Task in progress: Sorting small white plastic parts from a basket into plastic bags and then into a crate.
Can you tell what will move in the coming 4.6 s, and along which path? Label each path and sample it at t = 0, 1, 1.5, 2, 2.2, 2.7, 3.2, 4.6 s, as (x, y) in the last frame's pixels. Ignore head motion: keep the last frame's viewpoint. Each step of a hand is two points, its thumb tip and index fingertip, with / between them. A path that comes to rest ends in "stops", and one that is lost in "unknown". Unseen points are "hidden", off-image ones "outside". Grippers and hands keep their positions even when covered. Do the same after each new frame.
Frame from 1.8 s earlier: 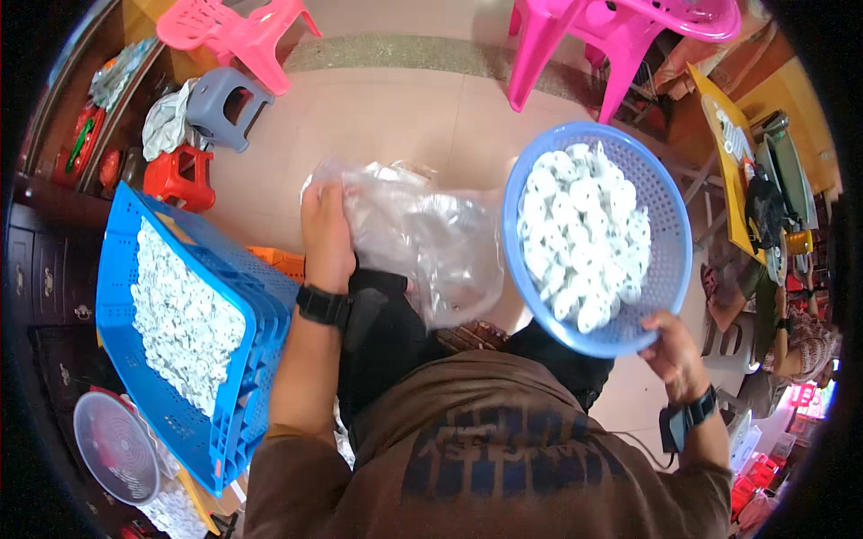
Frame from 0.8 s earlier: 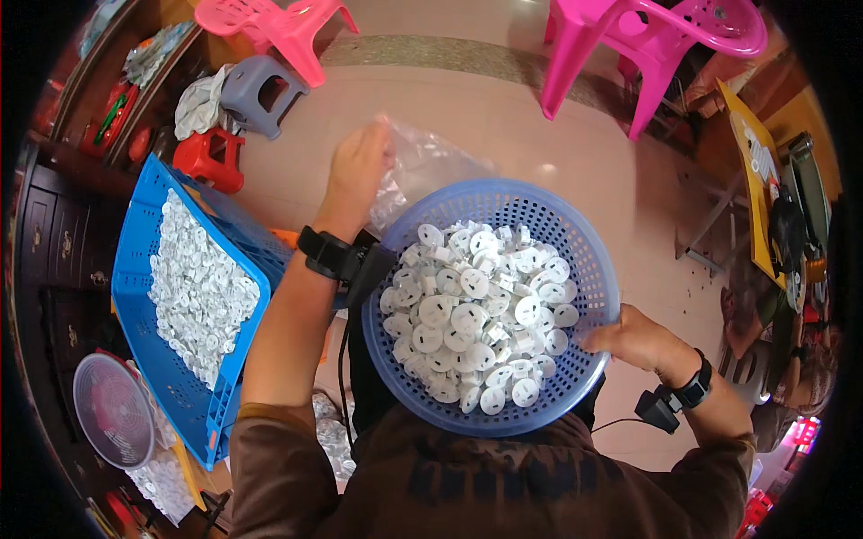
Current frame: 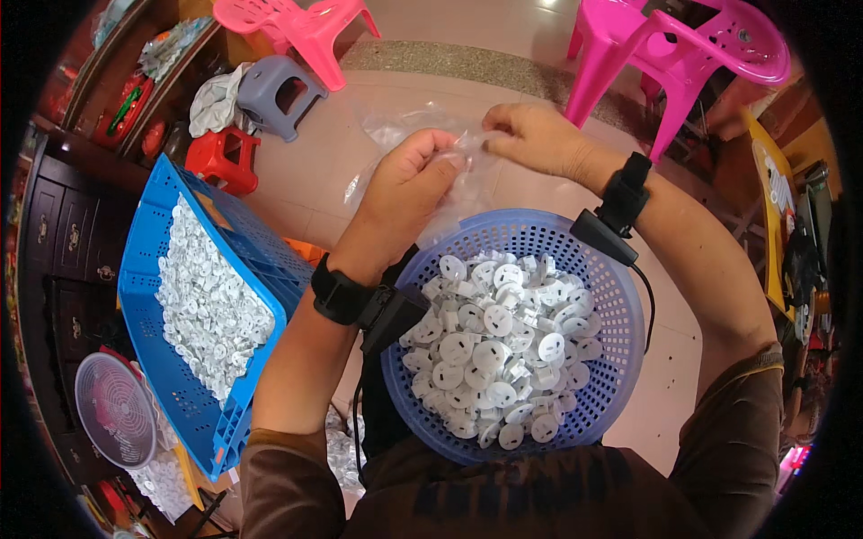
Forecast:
round blue plastic basket: (512, 337) (512, 337) (512, 337) (512, 337) (512, 337) (512, 337) (520, 335) (563, 332)
clear plastic bag: (458, 175) (473, 184) (459, 196) (433, 227) (421, 244) (415, 251) (432, 270) (535, 264)
batch of small white plastic parts: (499, 346) (499, 346) (499, 346) (499, 346) (499, 346) (499, 346) (504, 346) (549, 336)
left hand: (460, 160)/(466, 155) (410, 210)/(393, 216) (391, 261)/(387, 254) (368, 339)/(365, 322) (386, 388)/(378, 361) (371, 395)/(356, 384) (401, 414)/(396, 407) (448, 398)/(452, 375)
right hand: (489, 151)/(491, 127) (550, 152)/(552, 120) (543, 180)/(536, 173) (572, 209)/(561, 182) (556, 246)/(547, 232) (577, 240)/(568, 222) (577, 230)/(561, 227) (666, 273)/(658, 266)

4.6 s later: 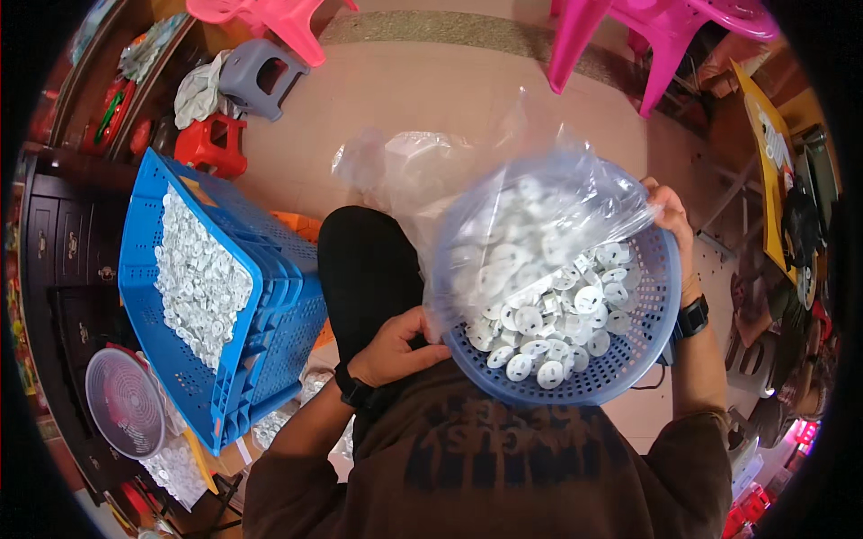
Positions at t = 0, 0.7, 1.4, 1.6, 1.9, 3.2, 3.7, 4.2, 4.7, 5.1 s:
round blue plastic basket: (556, 280) (557, 360) (541, 370) (541, 369) (540, 373) (541, 344) (540, 338) (539, 319) (534, 297) (542, 299)
clear plastic bag: (519, 209) (496, 272) (486, 280) (480, 281) (482, 277) (483, 242) (472, 239) (475, 220) stops
batch of small white plastic parts: (542, 286) (538, 345) (523, 356) (517, 355) (517, 354) (508, 311) (496, 293) (502, 265) (498, 254) (500, 255)
left hand: (441, 356)/(444, 331) (405, 402)/(408, 392) (374, 378)/(400, 348) (376, 368)/(396, 365) (392, 368)/(410, 360) (385, 304)/(398, 303) (387, 311)/(393, 295) (397, 294)/(401, 271) (417, 326)/(422, 296) (424, 329)/(425, 297)
right hand: (659, 215)/(651, 208) (670, 255)/(652, 249) (666, 245)/(639, 239) (660, 246)/(634, 237) (654, 233)/(629, 224) (640, 211)/(620, 210) (625, 204)/(611, 207) (620, 183)/(609, 191) (619, 180)/(598, 201) (651, 165)/(622, 209)

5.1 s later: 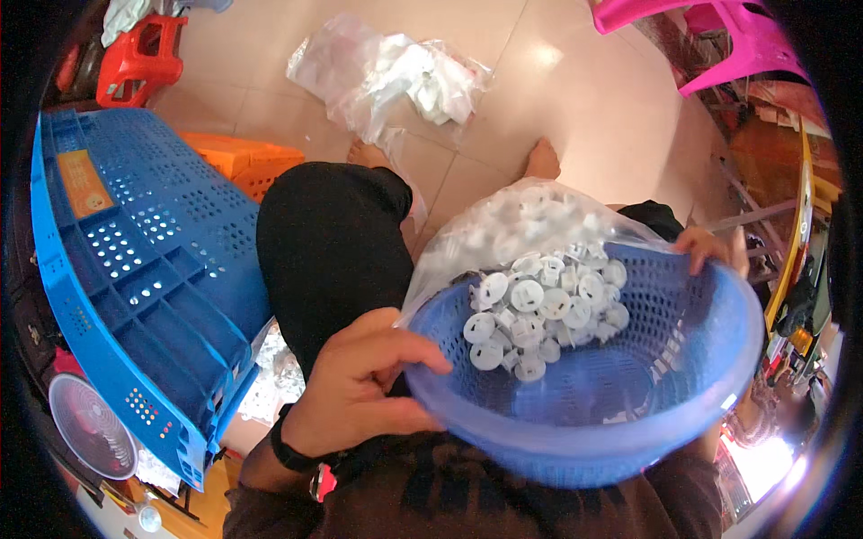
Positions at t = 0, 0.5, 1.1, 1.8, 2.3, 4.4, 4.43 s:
round blue plastic basket: (584, 361) (600, 358) (635, 373) (613, 360) (585, 388) (607, 236) (602, 235)
clear plastic bag: (519, 229) (522, 227) (528, 215) (516, 204) (600, 239) (502, 479) (513, 489)
batch of small white plastic parts: (537, 274) (529, 236) (532, 206) (519, 200) (583, 243) (537, 428) (547, 439)
left hand: (446, 418)/(447, 369) (458, 414)/(450, 371) (472, 484)/(477, 425) (444, 419)/(456, 358) (483, 289)/(492, 265) unknown
right hand: (743, 239)/(692, 265) (725, 204)/(701, 259) (781, 184)/(742, 243) (735, 204)/(711, 249) (735, 264)/(712, 294) (605, 273)/(599, 279) (605, 274)/(599, 279)

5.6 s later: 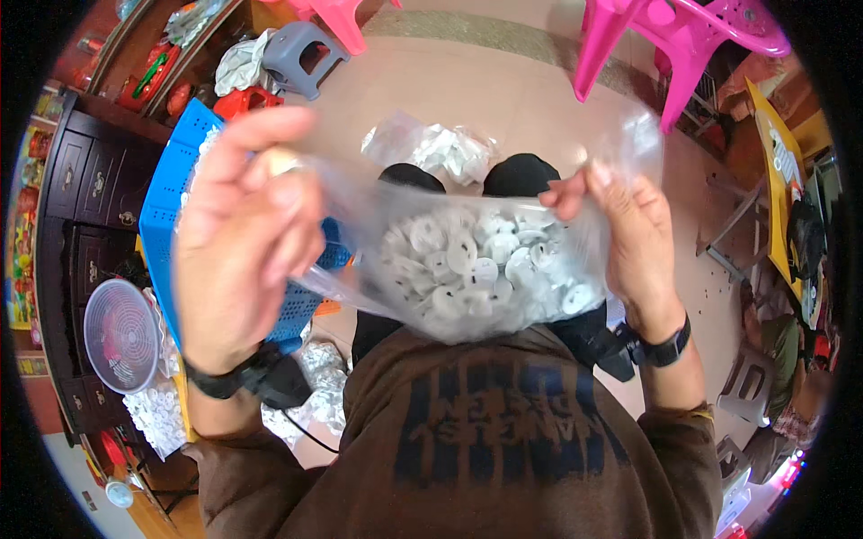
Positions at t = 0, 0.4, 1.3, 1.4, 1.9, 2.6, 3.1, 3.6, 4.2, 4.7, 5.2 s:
round blue plastic basket: (593, 253) (576, 240) stops
clear plastic bag: (472, 263) (432, 248) (445, 252) (433, 251) (411, 280) (487, 302) (468, 269) (459, 277) (458, 257) (446, 264) (454, 265)
batch of small white plastic parts: (485, 267) (446, 254) (450, 253) (440, 254) (404, 287) (487, 305) (469, 284) (459, 284) (456, 263) (444, 273) (452, 272)
left hand: (285, 184)/(287, 109) (190, 205)/(194, 107) (276, 229)/(282, 201) (263, 226)/(266, 190) (289, 315)/(307, 288) (471, 254)/(529, 196) (452, 245)/(459, 202) (461, 244)/(465, 244) (423, 190)/(423, 197) (440, 170)/(466, 186) (472, 208)/(486, 205)
right hand: (602, 177)/(568, 200) (640, 175)/(597, 209) (624, 212)/(573, 234) (659, 241)/(602, 275) (617, 204)/(579, 255) (484, 247)/(469, 219) (480, 200)/(465, 223) (497, 240)/(486, 218) (508, 282)/(526, 286) (485, 282)/(508, 300) (486, 295)/(509, 301)

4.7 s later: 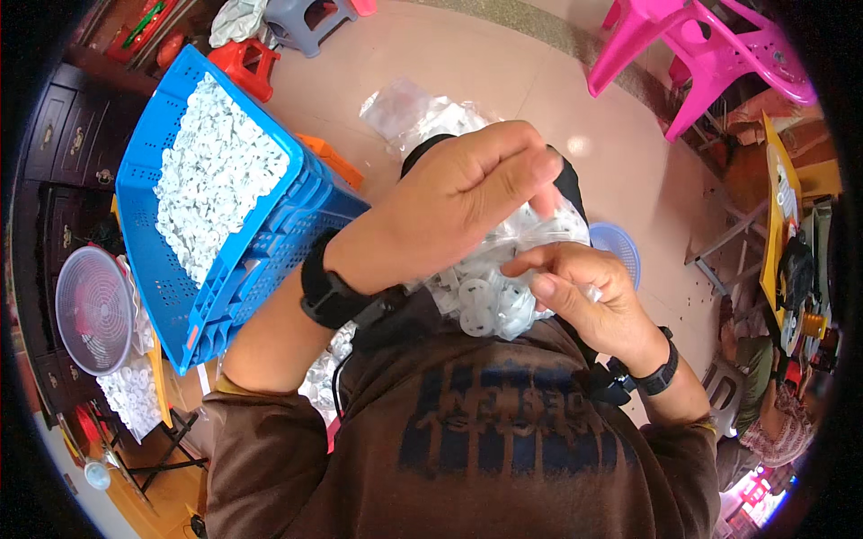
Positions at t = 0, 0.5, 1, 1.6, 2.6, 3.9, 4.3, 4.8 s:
clear plastic bag: (502, 263) (500, 261) (543, 274) (533, 262) (508, 269) (500, 278) (491, 262) (493, 257)
batch of small white plastic parts: (499, 272) (497, 269) (543, 278) (533, 272) (507, 279) (500, 284) (491, 271) (493, 265)
left hand: (524, 158)/(539, 180) (532, 202)/(540, 200) (546, 203)/(524, 239) (519, 269)/(526, 247) (466, 212)/(468, 173) (501, 228)/(499, 228) (495, 212)/(503, 205) (491, 208)/(495, 210)
right hand: (536, 285)/(552, 304) (533, 298)/(551, 305) (544, 345)/(592, 341) (578, 237)/(574, 264) (514, 223)/(505, 217) (527, 230)/(530, 213) (524, 215)/(535, 204) (520, 221)/(538, 215)

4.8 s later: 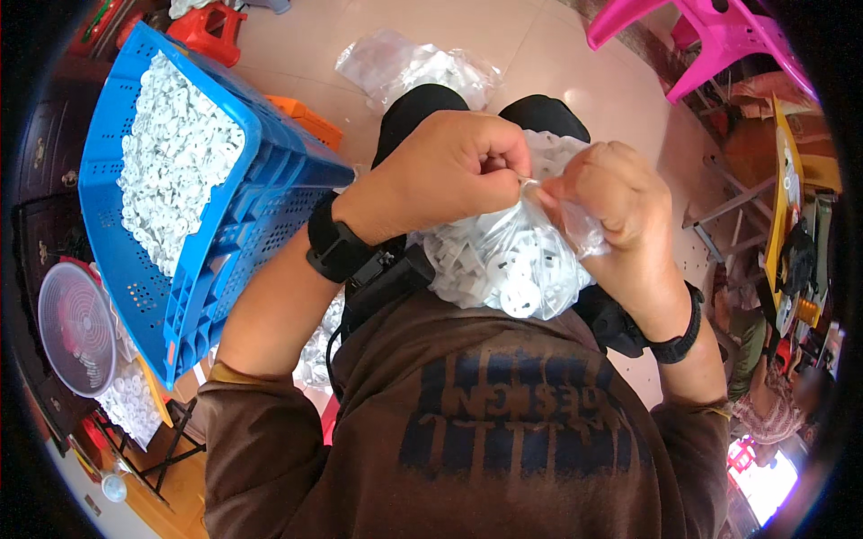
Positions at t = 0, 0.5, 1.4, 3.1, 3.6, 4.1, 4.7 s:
clear plastic bag: (512, 243) (541, 243) (576, 268) (264, 413) (254, 371) (262, 322) hidden
batch of small white plastic parts: (512, 252) (538, 250) (576, 274) (267, 413) (256, 370) (264, 323) hidden
left hand: (507, 181)/(512, 182) (522, 227)/(543, 213) (584, 243)/(573, 251) (229, 432)/(234, 435) (218, 391)/(223, 397) (202, 318)/(207, 317) (212, 316)/(213, 309)
right hand: (547, 201)/(571, 197) (561, 275)/(583, 270) (642, 258)/(639, 247) unknown

